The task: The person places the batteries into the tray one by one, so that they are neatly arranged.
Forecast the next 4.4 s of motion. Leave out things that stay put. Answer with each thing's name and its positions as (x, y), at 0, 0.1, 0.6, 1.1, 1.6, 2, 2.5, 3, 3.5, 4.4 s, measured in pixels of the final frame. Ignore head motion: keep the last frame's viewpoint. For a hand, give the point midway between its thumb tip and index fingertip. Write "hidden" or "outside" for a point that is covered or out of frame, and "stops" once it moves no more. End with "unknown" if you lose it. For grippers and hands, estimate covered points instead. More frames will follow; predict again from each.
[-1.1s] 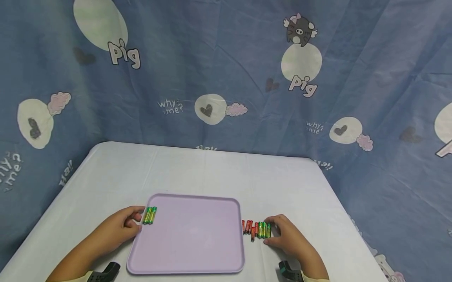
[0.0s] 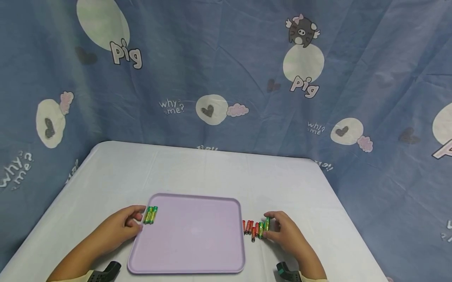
green and yellow battery: (268, 224) (266, 222) (257, 216) (243, 213) (233, 211) (222, 211) (211, 210) (201, 210) (188, 212) (168, 216)
right hand: (255, 223) (254, 221) (245, 215) (232, 212) (222, 210) (211, 211) (200, 209) (190, 211) (178, 213) (159, 220)

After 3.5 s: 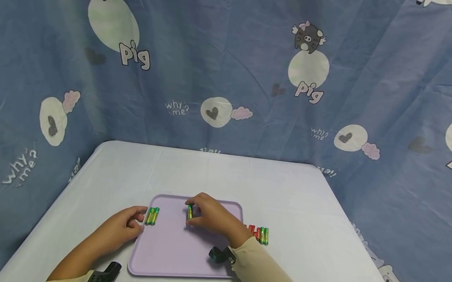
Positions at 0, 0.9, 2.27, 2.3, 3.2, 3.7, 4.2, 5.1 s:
green and yellow battery: (190, 212) (171, 217) (157, 218) stops
right hand: (180, 214) (161, 219) (149, 220) (149, 220) (161, 218) (174, 218) (194, 212) (232, 210)

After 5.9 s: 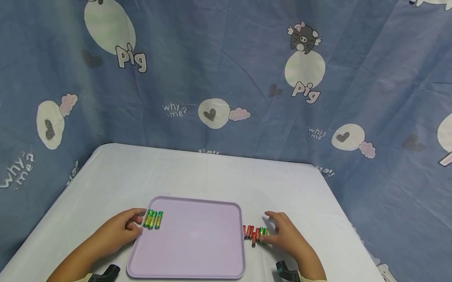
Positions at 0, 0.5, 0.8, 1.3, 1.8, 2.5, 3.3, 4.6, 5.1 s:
green and yellow battery: (266, 233) (266, 233) (266, 235) (267, 233) (268, 227) (247, 217) (224, 209) (192, 210) (178, 214)
right hand: (254, 225) (254, 234) (254, 236) (256, 233) (256, 227) (237, 216) (215, 209) (183, 211) (170, 216)

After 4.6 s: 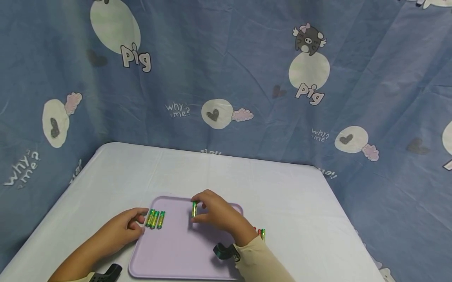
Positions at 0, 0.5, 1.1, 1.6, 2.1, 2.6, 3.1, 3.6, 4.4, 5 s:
green and yellow battery: (194, 210) (181, 214) (170, 218) (165, 219) stops
right hand: (186, 211) (172, 216) (161, 220) (156, 221) (154, 222) (161, 217) (184, 218) (209, 223) (246, 223) (253, 233)

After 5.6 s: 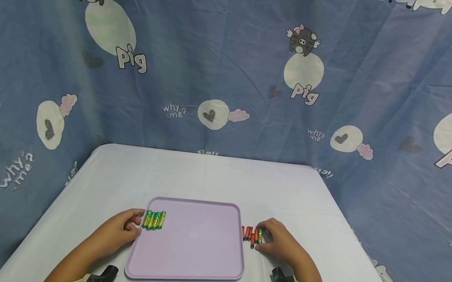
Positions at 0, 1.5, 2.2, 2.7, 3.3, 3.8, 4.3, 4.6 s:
green and yellow battery: (260, 236) (244, 221) (229, 216) (217, 214) (203, 212) (192, 211) (182, 211) (178, 213)
right hand: (248, 237) (234, 220) (219, 215) (208, 214) (193, 213) (183, 212) (174, 212) (169, 215)

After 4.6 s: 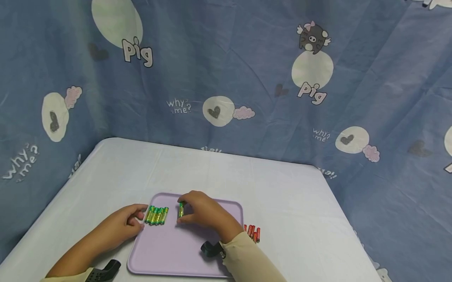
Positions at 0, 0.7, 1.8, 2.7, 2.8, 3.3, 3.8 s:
green and yellow battery: (181, 210) (172, 214) stops
right hand: (172, 211) (162, 217) (168, 217) (201, 214) (205, 214) (230, 214) (242, 220)

